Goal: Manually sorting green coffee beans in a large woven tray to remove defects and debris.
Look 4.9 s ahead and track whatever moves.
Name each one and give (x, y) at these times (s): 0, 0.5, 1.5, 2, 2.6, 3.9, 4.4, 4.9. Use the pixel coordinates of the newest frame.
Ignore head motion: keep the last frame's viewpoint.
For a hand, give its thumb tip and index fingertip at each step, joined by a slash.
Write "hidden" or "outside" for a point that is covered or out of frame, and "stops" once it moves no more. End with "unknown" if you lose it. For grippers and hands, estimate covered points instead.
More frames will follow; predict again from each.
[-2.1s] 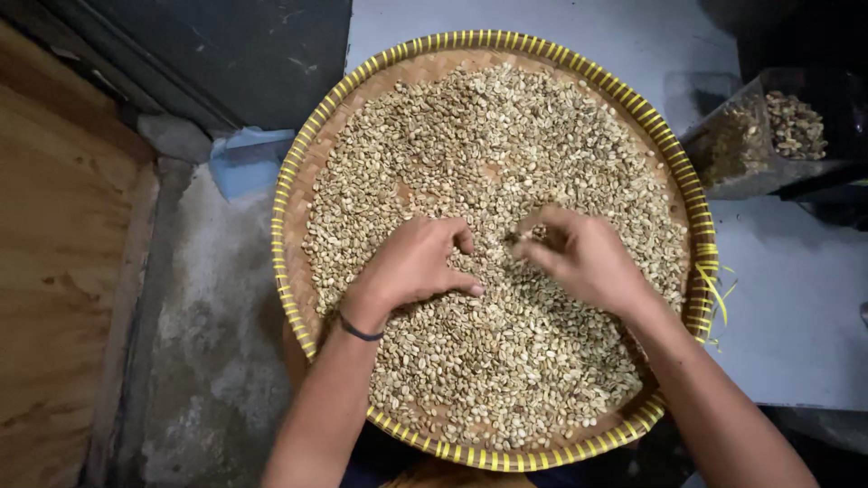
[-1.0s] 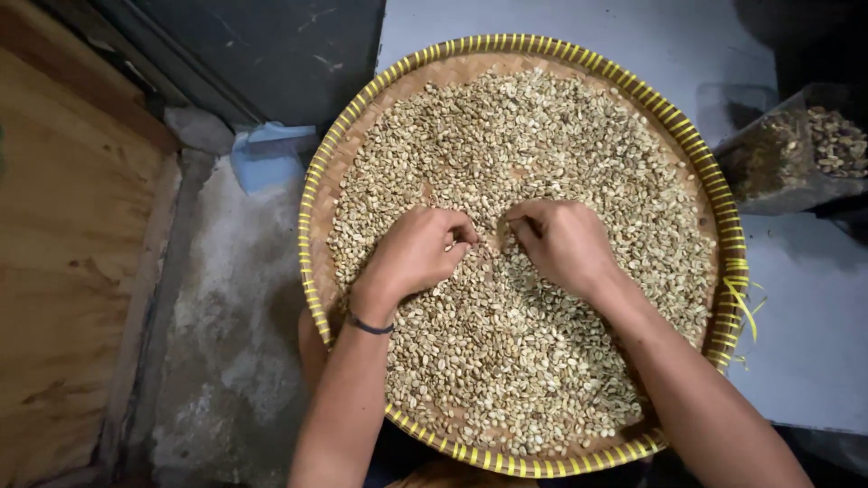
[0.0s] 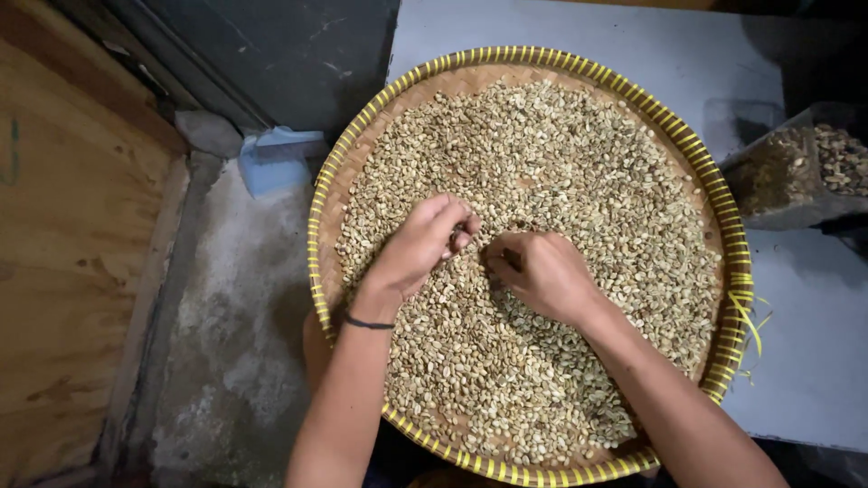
left hand: (466, 211)/(474, 218) (464, 204)/(480, 212) (475, 237)/(478, 238) (465, 211)/(474, 221) (472, 268)/(480, 268) (463, 203)/(469, 205) (512, 242)/(512, 234) (482, 238)/(490, 234)
right hand: (497, 271)/(486, 267) (559, 216)/(564, 207) (546, 220)/(534, 210) (500, 252)/(497, 246) (533, 247)/(522, 251) (546, 222)/(541, 225) (558, 215)/(543, 211) (543, 234)/(527, 232)

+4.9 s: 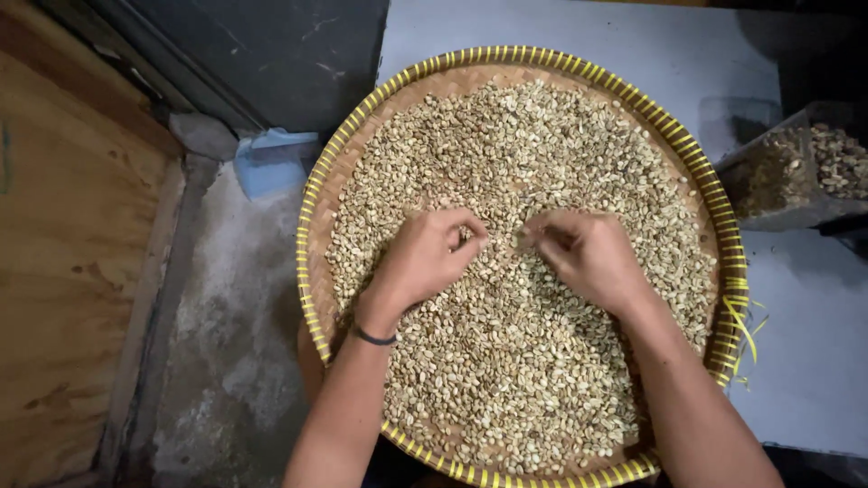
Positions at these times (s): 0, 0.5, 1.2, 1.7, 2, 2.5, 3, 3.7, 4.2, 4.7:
left hand: (472, 246)/(481, 242) (481, 255)/(482, 254) (461, 230)/(463, 227) (434, 257)/(443, 247) (425, 211)/(432, 218) (430, 259)/(441, 262) (430, 274)/(433, 274) (428, 281)/(435, 273) (436, 273)/(444, 270) (441, 278)/(448, 269)
right hand: (535, 242)/(519, 239) (532, 254)/(517, 243) (519, 260)/(513, 255) (541, 245)/(517, 244) (486, 264)/(465, 257) (456, 267)/(458, 264) (501, 277)/(495, 275) (484, 277)/(470, 260) (499, 284)/(481, 275) (513, 274)/(499, 262)

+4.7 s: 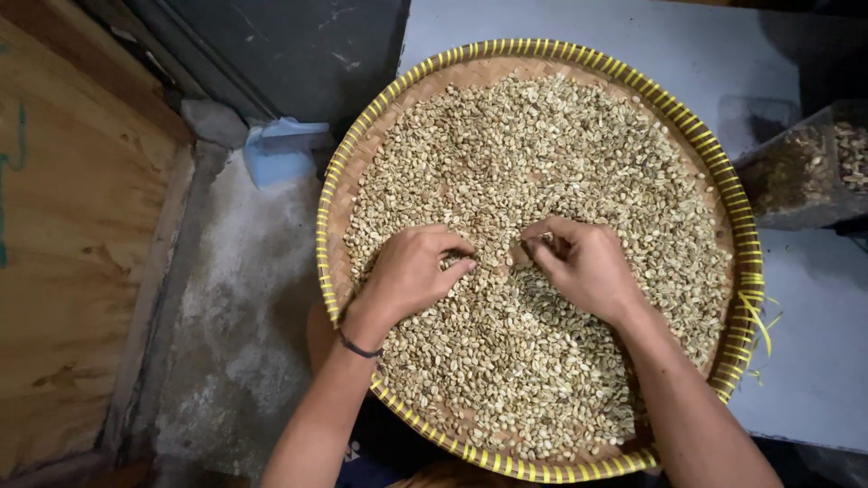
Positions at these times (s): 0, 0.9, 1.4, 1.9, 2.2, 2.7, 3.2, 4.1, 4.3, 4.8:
handful of dark defective coffee beans: hidden hidden hidden hidden hidden (430, 238) hidden hidden (456, 202) hidden
left hand: (465, 262)/(470, 254) (478, 266)/(481, 254) (473, 265)/(480, 256) (468, 264)/(475, 262) (466, 261)/(466, 259) (446, 213)/(442, 226) (491, 199)/(499, 216) (478, 182)/(481, 199) (460, 173)/(466, 190) (475, 216)/(482, 215)
right hand: (535, 261)/(521, 249) (518, 266)/(506, 257) (545, 257)/(538, 248) (530, 255)/(518, 248) (520, 259)/(512, 254) (519, 267)/(523, 261) (605, 204)/(599, 217) (516, 240)/(499, 226) (507, 242)/(493, 228) (517, 252)/(515, 247)

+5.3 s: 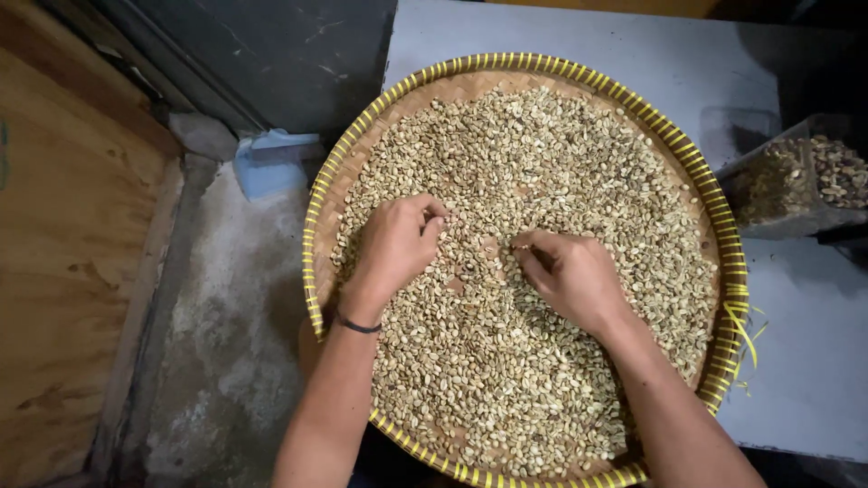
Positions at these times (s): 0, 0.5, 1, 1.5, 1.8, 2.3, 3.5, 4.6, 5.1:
left hand: (438, 231)/(448, 226) (430, 243)/(445, 232) (445, 226)/(443, 227) (433, 204)/(440, 218) (464, 277)/(478, 266) (454, 252)/(461, 251) (492, 244)/(493, 237) (470, 260)/(483, 256) (482, 258)/(487, 262)
right hand: (522, 263)/(512, 256) (518, 268)/(511, 258) (507, 270)/(496, 255) (511, 262)/(505, 254) (529, 251)/(522, 225) (526, 269)/(514, 265) (539, 267)/(533, 261) (513, 268)/(507, 264) (556, 233)/(543, 248)

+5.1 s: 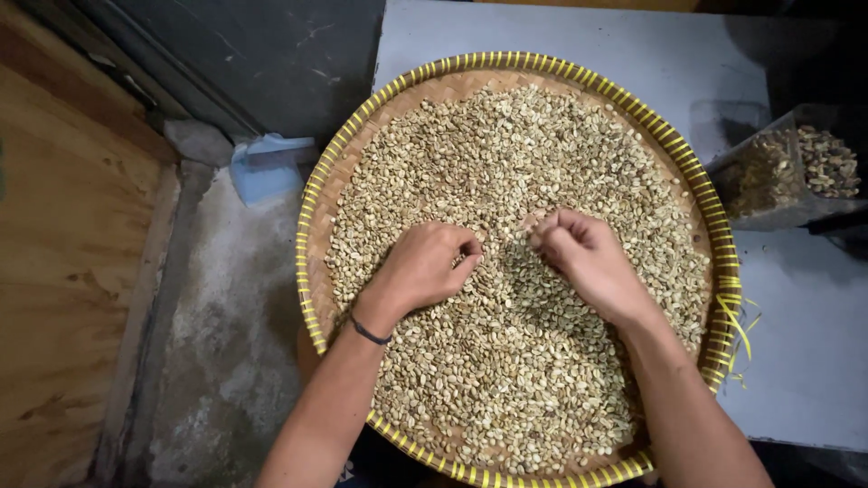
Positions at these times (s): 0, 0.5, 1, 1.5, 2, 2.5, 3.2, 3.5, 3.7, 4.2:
handful of dark defective coffee beans: hidden hidden (566, 256) (562, 246) (557, 236) (553, 226) hidden hidden hidden hidden
left hand: (474, 257)/(479, 261) (459, 207)/(467, 213) (485, 227)/(494, 223) (483, 234)/(484, 234) (449, 191)/(459, 212) (478, 235)/(487, 230) (460, 196)/(461, 206) (466, 204)/(466, 218) (476, 234)/(487, 227) (480, 238)/(477, 239)
right hand: (546, 231)/(533, 245) (519, 267)/(523, 268) (557, 225)/(554, 233) (526, 239)/(510, 228) (501, 247)/(502, 246) (541, 210)/(533, 205) (498, 259)/(501, 253) (514, 236)/(509, 239) (527, 218)/(529, 229) (507, 236)/(495, 227)

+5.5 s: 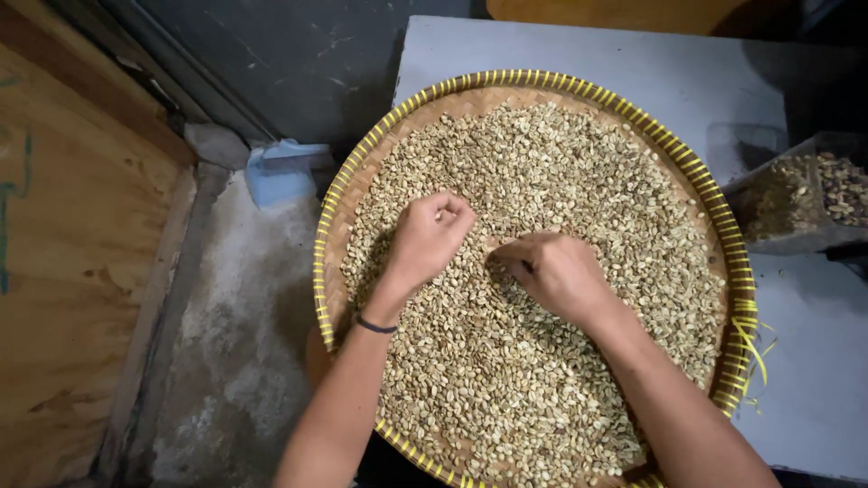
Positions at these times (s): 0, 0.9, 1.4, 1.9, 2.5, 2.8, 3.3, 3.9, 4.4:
handful of dark defective coffee beans: hidden (449, 234) hidden hidden hidden hidden hidden (468, 224) hidden
left hand: (474, 218)/(474, 227) (461, 211)/(468, 220) (474, 238)/(477, 243) (469, 252)/(475, 251) (477, 231)/(486, 242) (480, 236)/(486, 234) (499, 239)/(502, 236) (479, 187)/(479, 210) (505, 227)/(511, 219)
right hand: (505, 260)/(496, 261) (507, 232)/(511, 249) (503, 269)/(502, 268) (545, 215)/(548, 240) (507, 266)/(507, 263) (552, 205)/(556, 231) (530, 233)/(523, 234) (517, 266)/(511, 258) (563, 202)/(555, 209)

